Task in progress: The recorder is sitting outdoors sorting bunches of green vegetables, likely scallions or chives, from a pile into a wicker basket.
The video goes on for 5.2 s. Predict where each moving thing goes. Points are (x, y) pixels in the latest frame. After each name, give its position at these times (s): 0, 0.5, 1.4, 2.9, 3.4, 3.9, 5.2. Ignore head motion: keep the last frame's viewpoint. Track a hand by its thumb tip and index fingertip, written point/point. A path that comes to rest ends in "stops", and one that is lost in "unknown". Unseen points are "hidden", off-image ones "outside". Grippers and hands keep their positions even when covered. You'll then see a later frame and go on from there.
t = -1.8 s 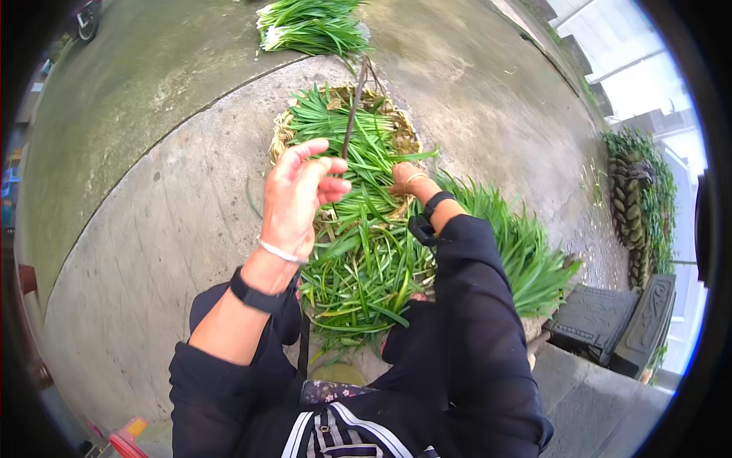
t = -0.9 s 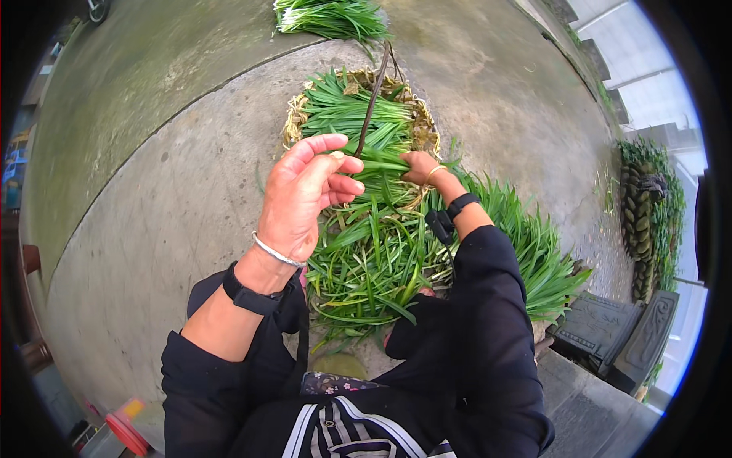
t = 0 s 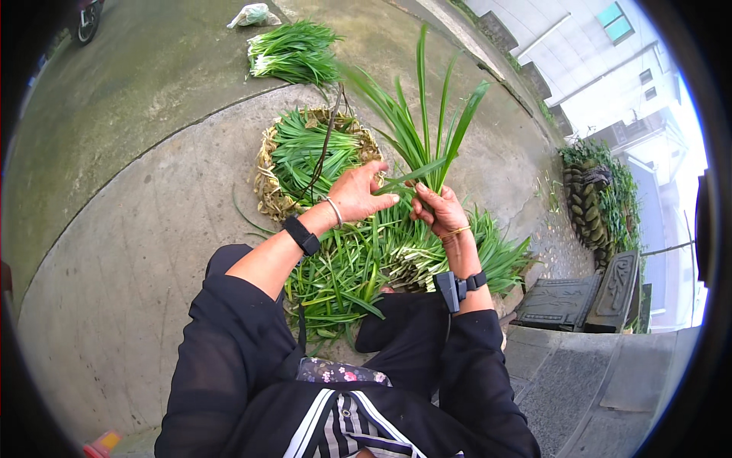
small bunch of green chives: (426, 149) (458, 156) (406, 149) (338, 152) (365, 156) (371, 162) (402, 174)
left hand: (392, 194)/(384, 167) (344, 178)/(350, 184) (397, 220)/(381, 182) (359, 160)/(375, 149) (384, 186)/(390, 175) (381, 198)/(389, 182) (380, 223)/(377, 199)
right hand: (420, 185)/(413, 188) (442, 178)/(439, 171) (400, 191)/(401, 182) (370, 201)/(366, 194) (387, 189)/(397, 176) (388, 185)/(394, 181) (376, 186)/(378, 179)

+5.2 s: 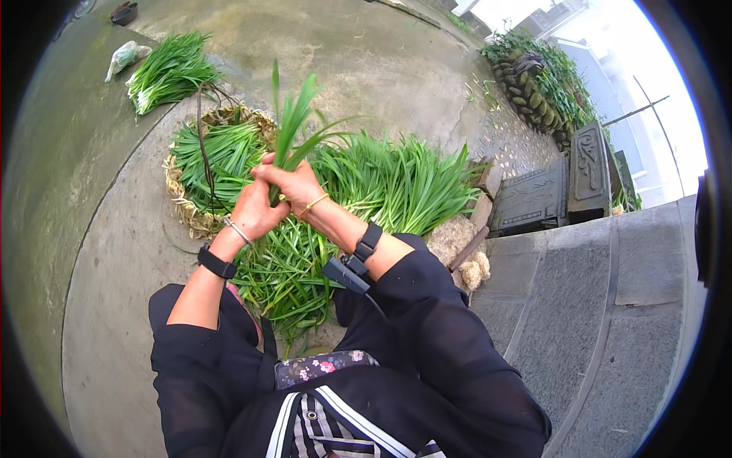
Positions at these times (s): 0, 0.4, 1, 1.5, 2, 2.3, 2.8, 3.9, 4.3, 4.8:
small bunch of green chives: (286, 143) (455, 121) (419, 193) hidden hidden hidden hidden hidden hidden hidden
large bunch of green chives: (223, 143) (223, 143) (223, 143) (223, 143) (209, 163) (203, 168) (276, 110) (259, 121) (247, 132) (239, 143)
left hand: (287, 202)/(275, 180) (261, 175)/(254, 158) (199, 148)/(195, 141) (166, 191)/(170, 184) (172, 198)/(179, 193) (189, 184)/(195, 178) (244, 166)/(248, 166) (261, 181)/(269, 157) (253, 155)/(260, 140) (256, 159)/(254, 144)
right hand: (259, 171)/(264, 161) (430, 130)/(433, 130) (393, 131)/(405, 108) (246, 141)/(237, 130) (252, 165)/(242, 152) (253, 155)/(249, 152) (319, 143)/(313, 141) (316, 182)/(303, 147) (309, 177)/(299, 148) (293, 173)/(281, 152)

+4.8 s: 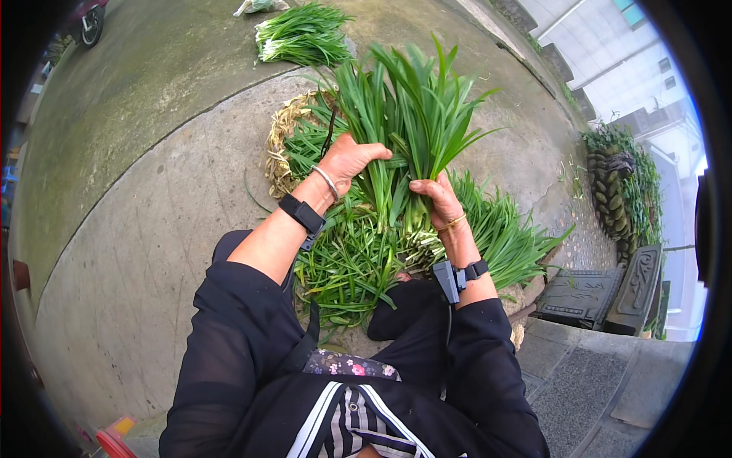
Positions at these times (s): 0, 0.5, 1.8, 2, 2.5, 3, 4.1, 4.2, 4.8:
large bunch of green chives: (406, 137) (401, 147) (406, 148) (424, 150) (435, 135) (455, 149) (304, 99) (304, 99) (346, 106)
left hand: (387, 154)/(389, 140) (393, 148)/(394, 138) (363, 138)/(377, 138) (358, 135)/(376, 137) (348, 128)/(368, 126) (367, 144)/(387, 143) (295, 91)/(302, 86) (294, 90)/(302, 85) (336, 106)/(341, 98)
right hand: (415, 184)/(409, 160) (412, 186)/(397, 163) (400, 165)/(387, 150) (398, 167)/(383, 157) (408, 163)/(408, 156) (409, 161)/(417, 144) (418, 216)/(407, 205) (415, 223)/(402, 213) (394, 168)/(397, 155)

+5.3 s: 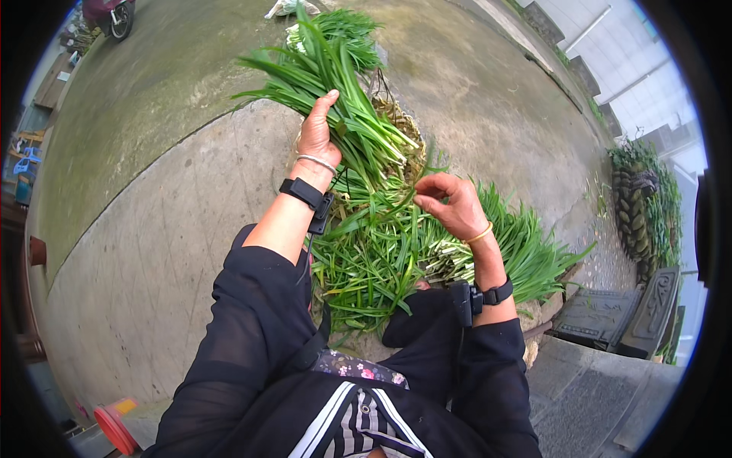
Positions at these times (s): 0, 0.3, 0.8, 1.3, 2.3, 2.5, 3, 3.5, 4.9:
large bunch of green chives: (337, 105) (358, 105) (355, 104) (322, 86) (411, 141) (416, 142) (393, 126) (368, 115) (338, 112)
left hand: (332, 92)/(336, 90) (369, 106)/(365, 100) (372, 106)/(364, 99) (318, 79)/(320, 74) (401, 121)/(399, 128) (404, 126)/(402, 132) (423, 159)/(415, 141) (385, 131)/(394, 130) (375, 114)/(366, 108)
right hand: (419, 200)/(422, 185) (404, 171)/(413, 149) (375, 192)/(389, 167) (375, 266)/(363, 254) (419, 186)/(413, 175) (421, 183)/(417, 171) (397, 192)/(418, 158) (401, 185)/(420, 153) (389, 179)/(392, 166)

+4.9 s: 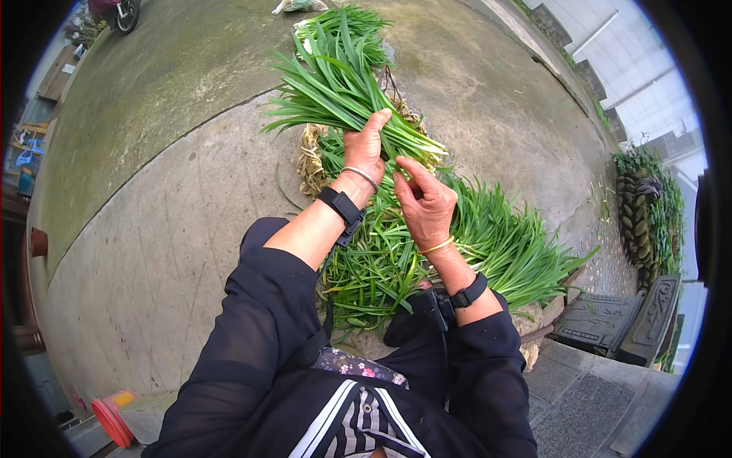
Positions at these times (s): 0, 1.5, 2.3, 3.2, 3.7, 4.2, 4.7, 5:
large bunch of green chives: (349, 109) (316, 82) (414, 129) (375, 103) (427, 135) (419, 137) (419, 135) (429, 141)
left hand: (387, 112)/(377, 106) (329, 77)/(341, 76) (408, 132)/(420, 135) (372, 114)/(404, 109) (424, 146)/(423, 137) (394, 144)/(399, 142) (403, 142)/(409, 142) (408, 151)/(414, 149)
right hand: (399, 178)/(403, 165) (394, 247)/(388, 238) (443, 167)/(436, 149) (435, 175)/(431, 168) (425, 173)/(437, 152) (455, 164)/(446, 156) (446, 169)/(446, 151) (439, 170)/(443, 156)

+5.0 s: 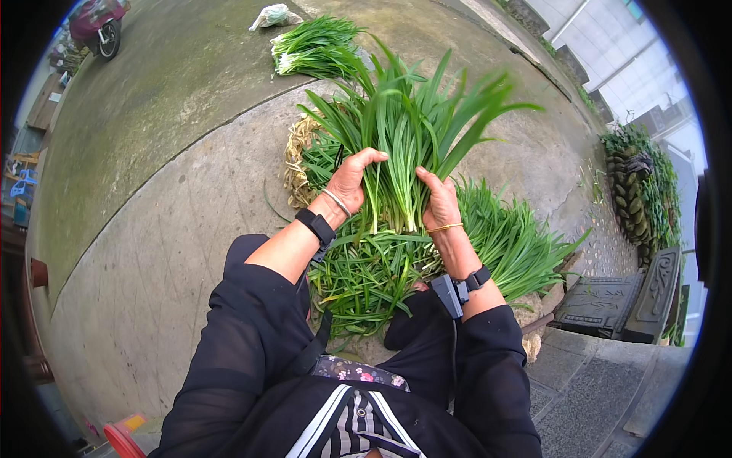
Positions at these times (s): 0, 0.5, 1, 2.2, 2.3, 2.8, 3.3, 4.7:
large bunch of green chives: (400, 143) (391, 147) (496, 156) (519, 249) stops
loose bunch of green chives: (336, 160) (336, 160) (336, 160) (336, 160) (336, 160) (336, 160) (338, 150) (342, 112)
left hand: (379, 156)/(385, 153) (376, 145)/(388, 145) (404, 138)/(413, 125) (358, 115)/(368, 119) (345, 114)/(356, 119) (316, 122)/(325, 124) (320, 174)/(327, 170) (338, 147)/(343, 146)
right hand: (413, 170)/(416, 156) (378, 187)/(395, 156) (478, 185)/(482, 177) (508, 281)/(541, 286) (508, 284)/(533, 287) (402, 156)/(401, 138) (369, 177)/(376, 151) (385, 161)/(382, 147)

